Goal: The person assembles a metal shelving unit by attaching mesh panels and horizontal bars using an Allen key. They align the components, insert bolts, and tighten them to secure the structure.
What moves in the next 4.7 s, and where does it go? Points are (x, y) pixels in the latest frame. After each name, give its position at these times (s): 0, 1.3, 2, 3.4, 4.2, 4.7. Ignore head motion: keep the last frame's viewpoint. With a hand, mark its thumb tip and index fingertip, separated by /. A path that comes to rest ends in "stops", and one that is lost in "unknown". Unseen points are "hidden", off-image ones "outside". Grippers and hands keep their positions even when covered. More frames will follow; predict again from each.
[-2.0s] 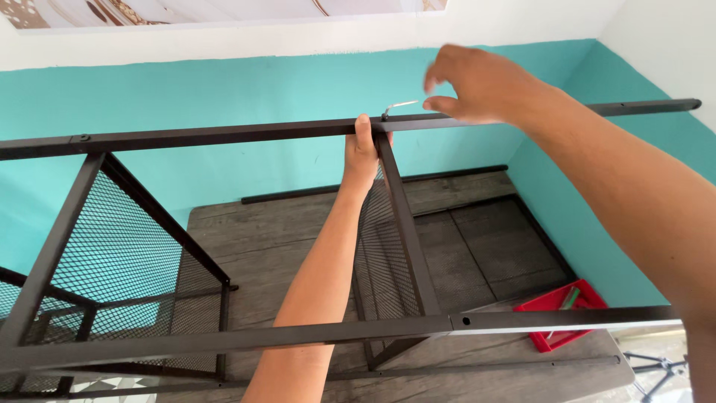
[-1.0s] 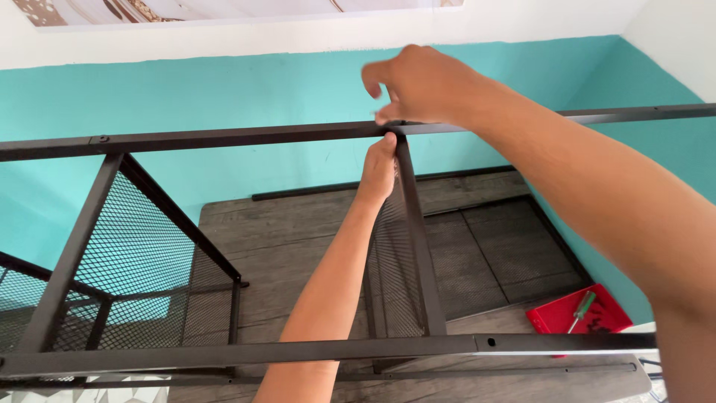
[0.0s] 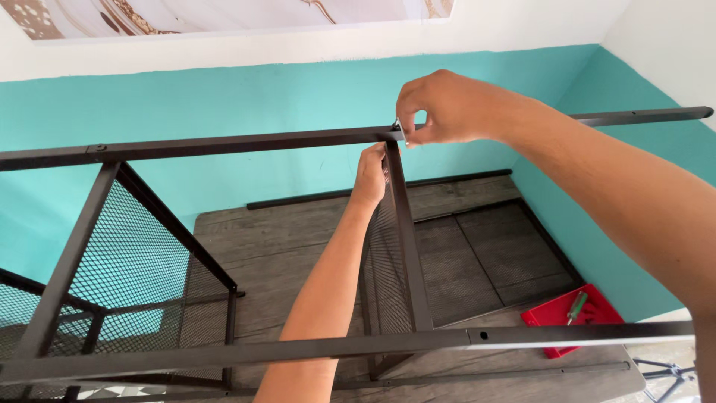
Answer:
right hand: (413, 137)/(412, 134) (403, 124)/(419, 139) (381, 109)/(392, 99) (432, 132)/(432, 120) (360, 110)/(358, 88) (393, 114)/(379, 94)

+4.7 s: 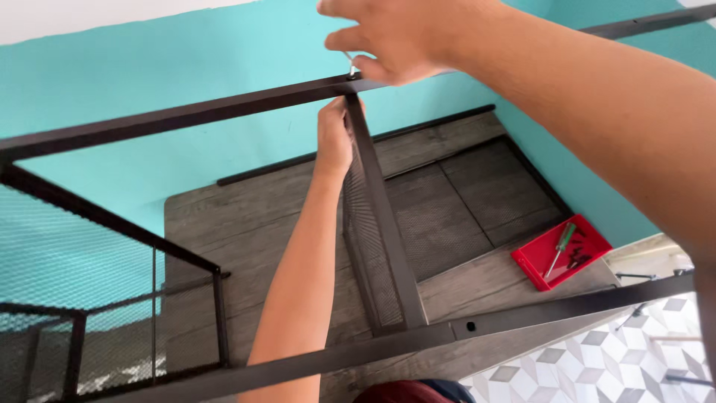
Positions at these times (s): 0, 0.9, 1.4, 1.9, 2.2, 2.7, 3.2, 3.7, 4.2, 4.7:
silver Allen key: (350, 60) (359, 68) (364, 71) (484, 86) hidden hidden hidden hidden hidden (584, 289)
black bolt: (351, 77) (357, 74) (361, 79) (370, 77) stops
black mesh shelf panel: (375, 229) (380, 217) (381, 220) (377, 228) (366, 243) stops
left hand: (343, 98)/(359, 118) (347, 94)/(362, 117) (350, 98)/(368, 116) (348, 100)/(373, 109) (288, 218)/(293, 214) (428, 339)/(425, 342) (568, 255)/(565, 253) (558, 247)/(549, 245) (560, 245)/(558, 237) (573, 298)/(571, 288)
right hand: (357, 58)/(339, 34) (380, 64)/(408, 73) (378, 60)/(381, 66) (522, 126)/(527, 116) (692, 396)/(662, 366) (577, 305)/(570, 303) (548, 288)/(542, 287) (547, 292)/(541, 291) (548, 297)/(543, 295) (594, 292)/(589, 286)

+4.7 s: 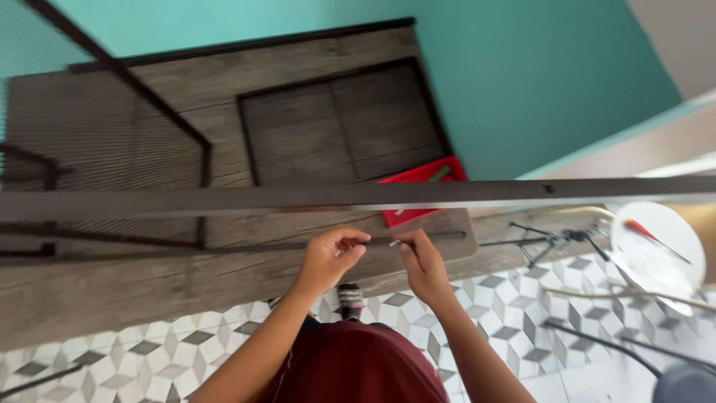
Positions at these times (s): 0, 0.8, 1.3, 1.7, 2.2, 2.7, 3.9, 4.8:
silver Allen key: (395, 243) (149, 243) (84, 273) (72, 290) (46, 313) hidden outside hidden
black bolt: (364, 242) (141, 246) (75, 272) (70, 288) (57, 308) (61, 309) outside outside
black mesh shelf panel: (106, 151) (106, 151) (106, 151) (106, 151) (106, 151) (106, 151) (127, 68) (124, 75)
left hand: (363, 247)/(366, 237) (142, 257)/(130, 248) (74, 283)/(58, 274) (73, 299)/(55, 289) (70, 312)/(55, 298) (65, 300)/(91, 270) (68, 181)/outside (49, 198)/outside
right hand: (403, 247)/(401, 241) (157, 243)/(154, 237) (91, 277)/(87, 272) (78, 294)/(74, 290) (53, 313)/(44, 309) (33, 321)/(15, 312) outside outside

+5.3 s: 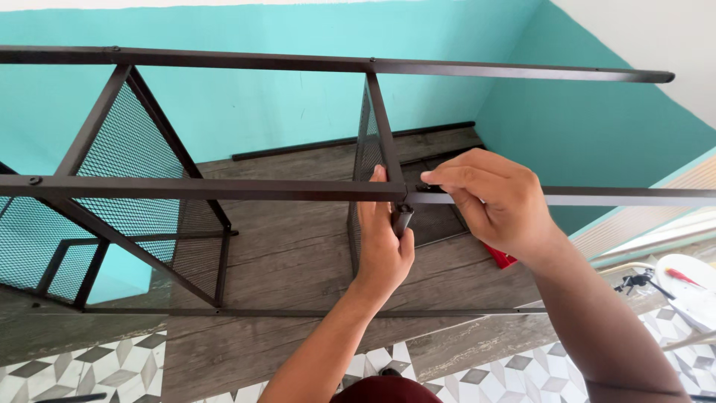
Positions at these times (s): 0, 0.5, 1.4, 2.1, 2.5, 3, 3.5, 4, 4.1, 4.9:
black mesh shelf panel: (375, 160) (375, 161) (373, 159) (376, 158) (376, 157) (377, 160) (377, 161) (377, 174) stops
left hand: (402, 225)/(385, 176) (395, 224)/(377, 171) (413, 215)/(409, 209) (417, 227)/(382, 167) (402, 221)/(378, 166) (408, 227)/(385, 171) (405, 224)/(384, 167) (389, 246)/(368, 224) (385, 235)/(373, 211) (406, 201)/(397, 184)
right hand: (445, 186)/(431, 172) (433, 192)/(427, 189) (435, 194)/(421, 181) (443, 205)/(437, 182) (439, 199)/(431, 174) (437, 200)/(431, 179) (437, 203)/(433, 181) (441, 198)/(430, 180) (441, 198)/(430, 179) (458, 199)/(425, 179)

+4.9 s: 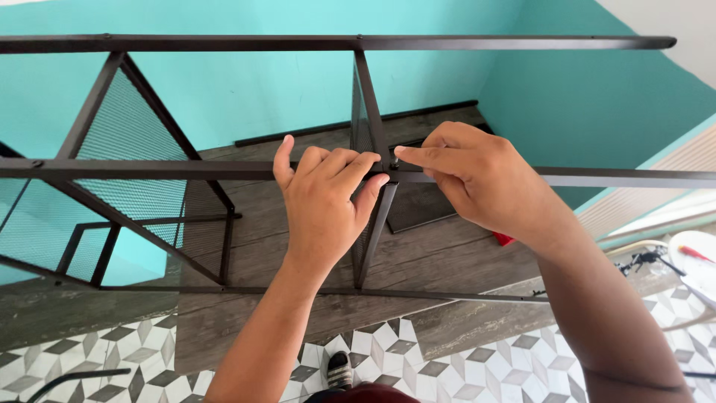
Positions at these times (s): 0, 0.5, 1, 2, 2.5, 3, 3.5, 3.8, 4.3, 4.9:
silver Allen key: hidden (399, 179) (398, 143) (404, 151) (408, 173) (409, 169) (411, 165) (377, 137) (410, 159) (408, 146)
left hand: (387, 175)/(376, 159) (380, 176)/(366, 162) (385, 175)/(350, 163) stops
right hand: (434, 170)/(399, 151) (405, 189)/(395, 163) (386, 135)/(398, 134) (380, 131)/(377, 130) (412, 198)/(424, 179) (372, 162)/(396, 139) (422, 181)/(434, 176) (409, 143)/(382, 153) (432, 156)/(415, 154) (420, 131)/(402, 132)

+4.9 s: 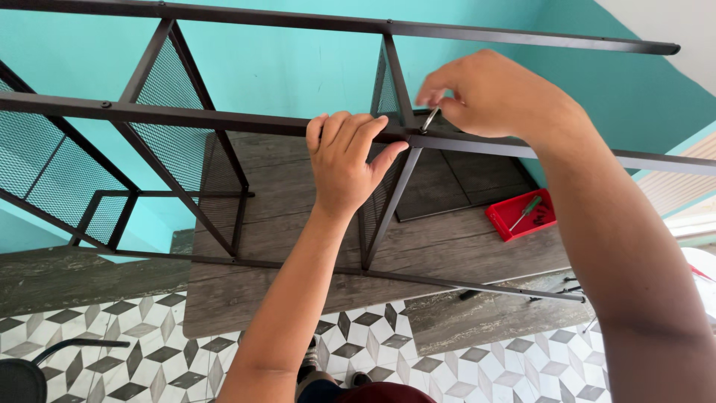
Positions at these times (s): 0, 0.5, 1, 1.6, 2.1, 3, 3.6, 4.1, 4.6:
silver Allen key: (431, 116) (420, 120) (425, 144) (428, 138) (421, 116) (444, 140) (420, 148) (410, 141) (399, 134)
right hand: (444, 102)/(427, 103) (441, 123)/(410, 113) (472, 139)/(438, 127) (475, 134)/(439, 121) (440, 136)/(416, 122) (461, 139)/(424, 128) (425, 168)/(428, 137) (392, 153)/(431, 128) (420, 130)/(412, 128)

